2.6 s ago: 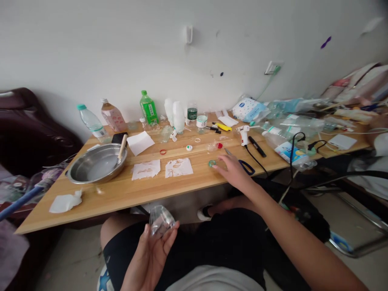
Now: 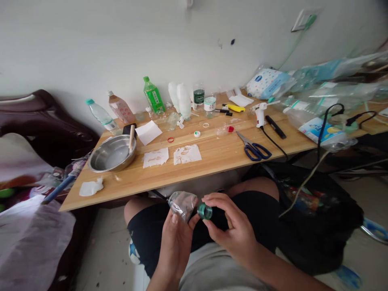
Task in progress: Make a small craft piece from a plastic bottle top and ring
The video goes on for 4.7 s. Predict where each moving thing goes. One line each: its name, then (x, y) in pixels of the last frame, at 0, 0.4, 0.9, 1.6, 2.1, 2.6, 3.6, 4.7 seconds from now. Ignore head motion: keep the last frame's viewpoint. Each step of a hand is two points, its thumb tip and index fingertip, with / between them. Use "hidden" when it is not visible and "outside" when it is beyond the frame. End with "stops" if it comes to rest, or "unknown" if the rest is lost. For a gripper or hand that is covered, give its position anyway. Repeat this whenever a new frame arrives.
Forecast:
clear cut plastic bottle top: (182, 205) (192, 211) (200, 215) (205, 221) (212, 224) (214, 224) (215, 225) (218, 229)
green plastic bottle neck ring: (204, 211) (202, 217) (203, 216) (208, 222) (213, 227) (218, 229) (215, 228) (213, 228)
left hand: (176, 210)/(183, 195) (188, 217)/(193, 201) (200, 226)/(199, 204) (208, 239)/(199, 209) (216, 245)/(204, 212) (218, 245)/(206, 213) (220, 246)/(206, 212) (223, 255)/(209, 216)
right hand: (208, 216)/(206, 206) (207, 223)/(205, 214) (212, 225)/(205, 214) (220, 228)/(215, 231) (223, 239)/(223, 245) (230, 246)/(225, 248) (232, 238)/(223, 233) (233, 246)/(219, 238)

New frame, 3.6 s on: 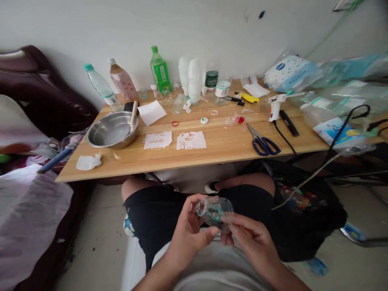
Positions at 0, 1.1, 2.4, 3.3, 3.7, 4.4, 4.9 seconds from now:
clear cut plastic bottle top: (215, 213) (218, 217) (219, 217) (220, 218) (221, 220) stops
left hand: (219, 232)/(207, 199) (222, 241)/(210, 203) (222, 240)/(210, 203) (224, 243)/(212, 204) (224, 245)/(213, 203) stops
right hand: (230, 226)/(222, 221) (231, 233)/(218, 225) (224, 223)/(225, 223) (225, 226)/(224, 225) (236, 224)/(224, 227) (239, 232)/(221, 229) (238, 236)/(219, 227)

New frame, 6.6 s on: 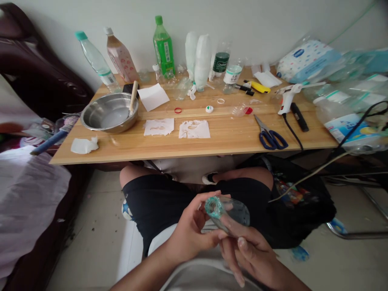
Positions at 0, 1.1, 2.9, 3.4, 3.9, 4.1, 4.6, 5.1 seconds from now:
left hand: (229, 242)/(220, 194) (231, 232)/(228, 196) (242, 232)/(237, 206) (245, 238)/(238, 212) (237, 245)/(237, 188) (240, 237)/(237, 198) (247, 234)/(239, 207) (249, 233)/(241, 209)
right hand: (239, 242)/(219, 219) (233, 229)/(222, 220) unknown

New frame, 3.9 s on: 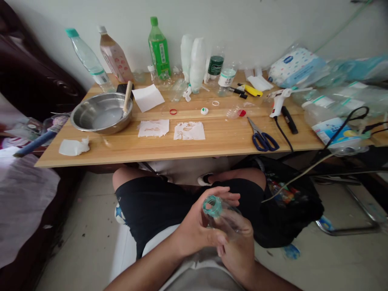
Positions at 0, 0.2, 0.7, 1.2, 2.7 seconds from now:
clear cut plastic bottle top: (223, 216) (219, 216) (220, 217) (221, 214) (215, 208)
green plastic bottle neck ring: (212, 206) (209, 208) (210, 209) (211, 206) (206, 200)
left hand: (230, 248)/(231, 191) (233, 240)/(231, 200) (240, 237)/(233, 209) (243, 235)/(235, 211) (232, 224)/(225, 202)
right hand: (212, 217)/(206, 218) (208, 221)/(204, 223) (208, 220)/(205, 228) (209, 216)/(210, 232) (209, 219)/(202, 223)

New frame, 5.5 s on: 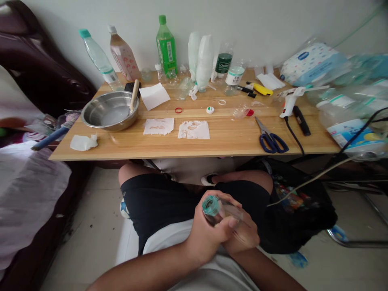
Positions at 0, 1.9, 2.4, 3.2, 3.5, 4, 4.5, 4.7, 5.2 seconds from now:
clear cut plastic bottle top: (219, 213) (224, 213) (216, 198) (218, 198) (227, 201) (222, 204) (221, 204) (223, 203) (208, 198)
green plastic bottle neck ring: (210, 205) (217, 204) (213, 189) (215, 189) (223, 191) (217, 194) (215, 195) (217, 193) (202, 190)
left hand: (241, 223)/(229, 201) (248, 225)/(234, 202) (235, 211)/(220, 188) (244, 208)/(225, 191) (242, 210)/(232, 193) (236, 206)/(231, 200) (236, 209)/(231, 201) (235, 209)/(233, 198) (223, 216)/(215, 187)

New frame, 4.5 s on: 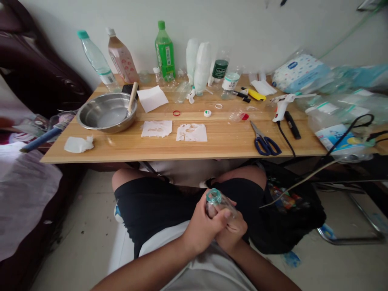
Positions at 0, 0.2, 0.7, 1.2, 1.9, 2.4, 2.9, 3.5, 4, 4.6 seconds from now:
clear cut plastic bottle top: (219, 205) (221, 205) (207, 200) (204, 202) (206, 203) (206, 206) (204, 212) (204, 210) stops
green plastic bottle neck ring: (213, 196) (215, 195) (202, 192) (197, 195) (199, 196) (200, 198) (199, 204) (199, 202) stops
left hand: (234, 209)/(229, 202) (233, 210)/(231, 200) (223, 216)/(214, 189) (221, 213)/(214, 198) (224, 211)/(217, 200) (224, 216)/(217, 202) (225, 223)/(213, 203) (225, 217)/(213, 204) stops
right hand: (208, 211)/(205, 211) (212, 209)/(206, 208) (207, 219)/(199, 207) (202, 222)/(188, 218) (204, 220)/(192, 218) (205, 223)/(192, 217) (204, 232)/(188, 222) (202, 230)/(188, 221) (202, 229)/(188, 220) (202, 227)/(188, 225)

